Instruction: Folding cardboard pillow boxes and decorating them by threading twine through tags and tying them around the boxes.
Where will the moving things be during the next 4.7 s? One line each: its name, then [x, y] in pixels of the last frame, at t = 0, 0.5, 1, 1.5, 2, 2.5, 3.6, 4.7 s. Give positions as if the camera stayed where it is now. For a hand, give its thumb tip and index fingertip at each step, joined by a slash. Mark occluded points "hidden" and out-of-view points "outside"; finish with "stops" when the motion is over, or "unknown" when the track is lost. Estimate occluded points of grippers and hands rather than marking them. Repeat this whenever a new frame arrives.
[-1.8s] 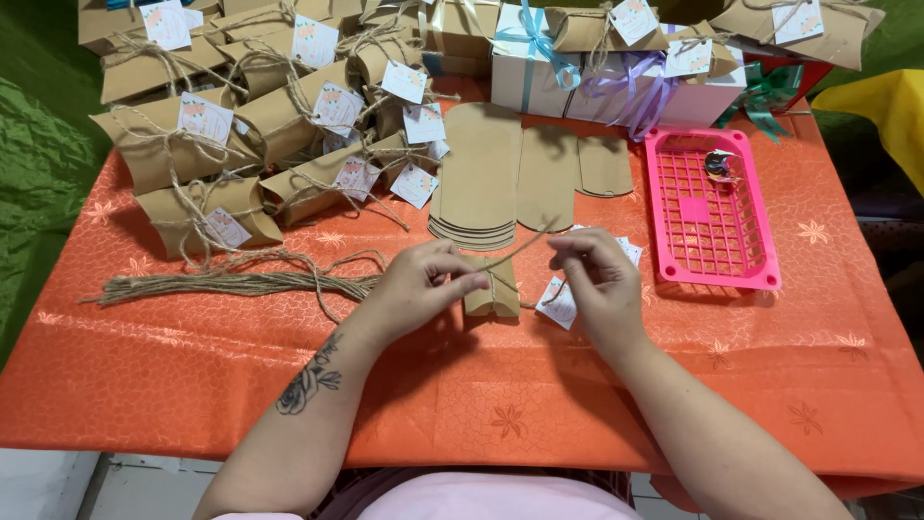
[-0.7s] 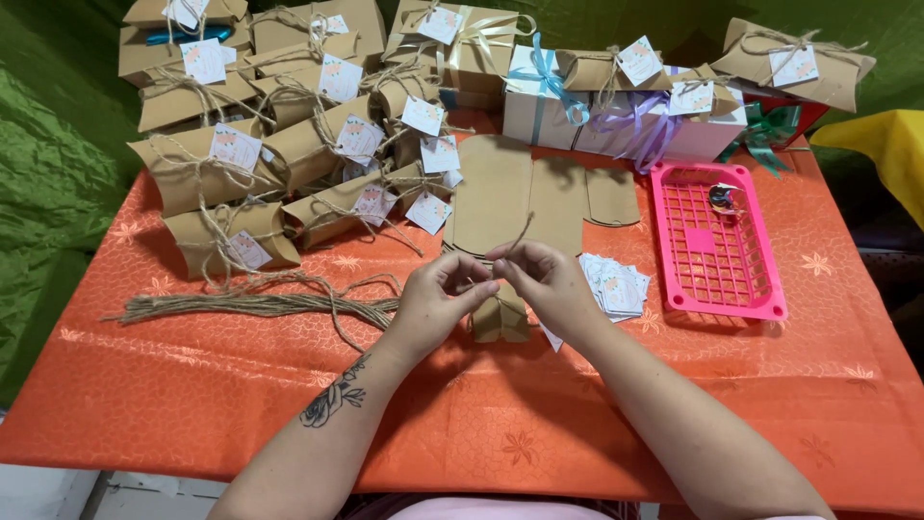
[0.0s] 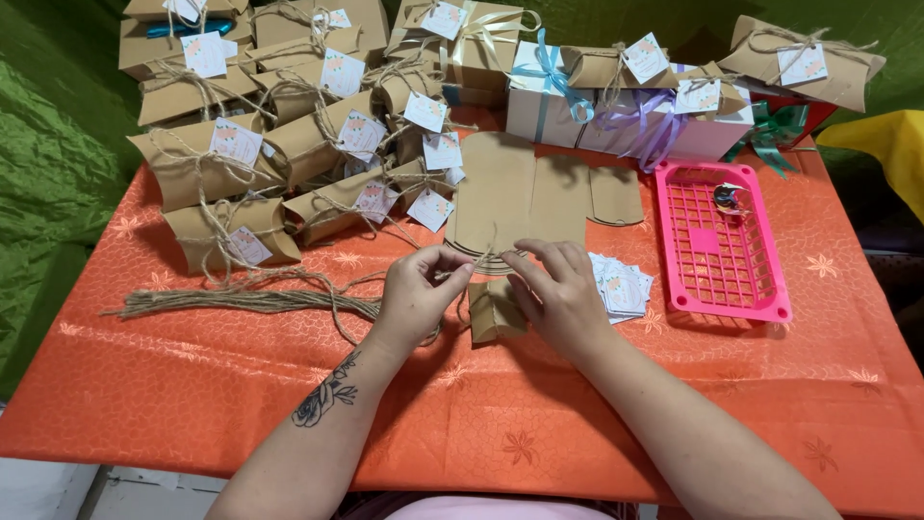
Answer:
piece of jute twine: [485, 260] [492, 274] [495, 276] [497, 286] [491, 301] [495, 301] [498, 299] [505, 300]
white printed gift tag: hidden hidden [540, 305] [544, 298] [522, 285] [520, 284] [527, 285] [527, 282]
left hand: [470, 270]/[471, 259] [477, 275]/[479, 264] [462, 276]/[462, 267] [445, 300]/[446, 298] [414, 303]/[414, 302] [477, 311]/[473, 299] [491, 312]/[479, 298] [491, 314]/[483, 303]
right hand: [516, 271]/[505, 254] [507, 283]/[509, 284] [529, 268]/[521, 287] [558, 260]/[570, 282] [574, 300]/[578, 316] [541, 307]/[543, 299] [532, 319]/[524, 271] [541, 295]/[524, 262]

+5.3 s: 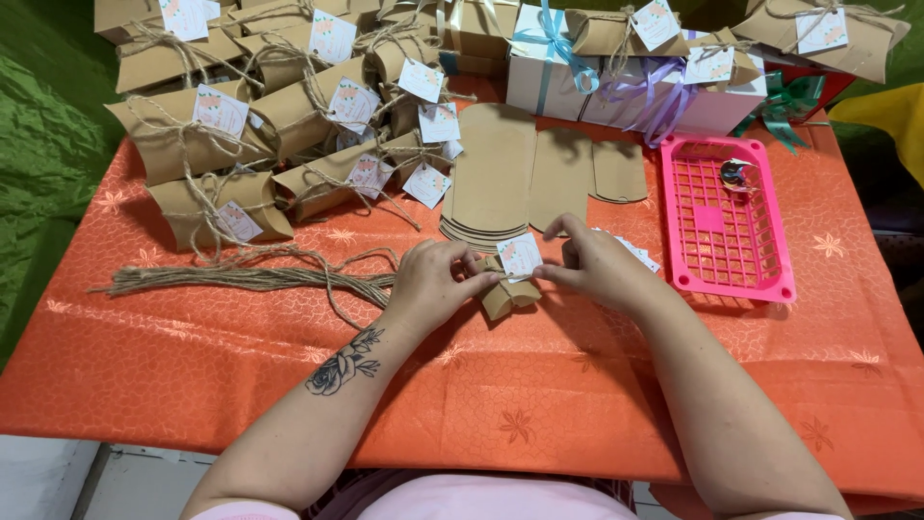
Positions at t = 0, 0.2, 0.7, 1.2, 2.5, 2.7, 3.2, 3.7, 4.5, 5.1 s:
piece of jute twine: [500, 277] [504, 277] [501, 270] [495, 276] [511, 261] [512, 262] [508, 272] [509, 277] [509, 284] [503, 282]
left hand: [495, 277]/[473, 275] [493, 277]/[482, 262] [497, 281]/[491, 267] [492, 272]/[490, 270] [507, 296]/[497, 287] [510, 287]/[507, 278] [501, 282]/[501, 277] [496, 278]/[495, 277] [503, 286]/[506, 277] [485, 278]/[488, 269]
right hand: [542, 274]/[547, 242] [543, 274]/[543, 285] [508, 270]/[493, 271] [500, 284]/[493, 278] [504, 265]/[508, 266] [509, 269]/[507, 254] [516, 282]/[512, 243] [531, 262]/[529, 233] [515, 290]/[524, 291] [529, 296]/[542, 296]

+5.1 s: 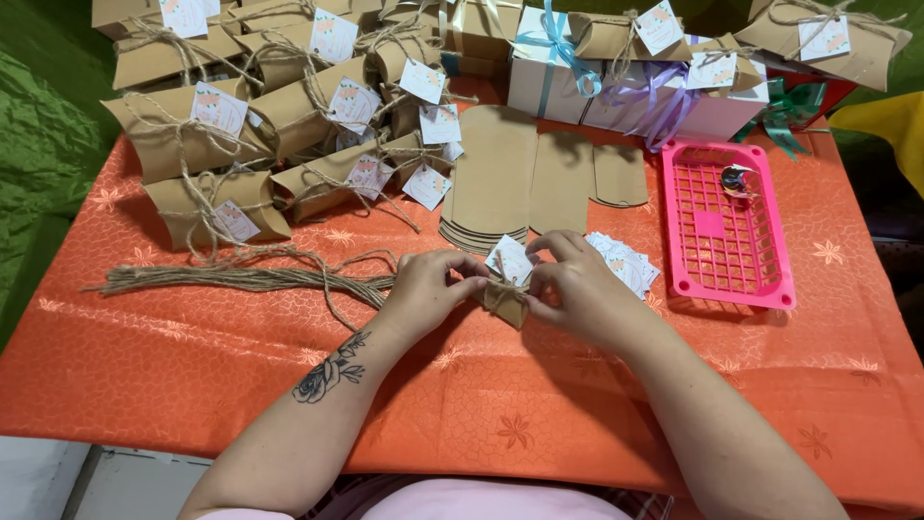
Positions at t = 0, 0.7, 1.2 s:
small kraft pillow box: [507, 299] [507, 290] [496, 246]
piece of jute twine: [504, 287] [505, 284] [498, 248]
white printed gift tag: [508, 260] [514, 258] [529, 247]
left hand: [486, 283]/[489, 274] [501, 310]/[473, 273] [494, 267]/[471, 204]
right hand: [530, 301]/[543, 302] [527, 267]/[529, 228] [530, 243]/[535, 243]

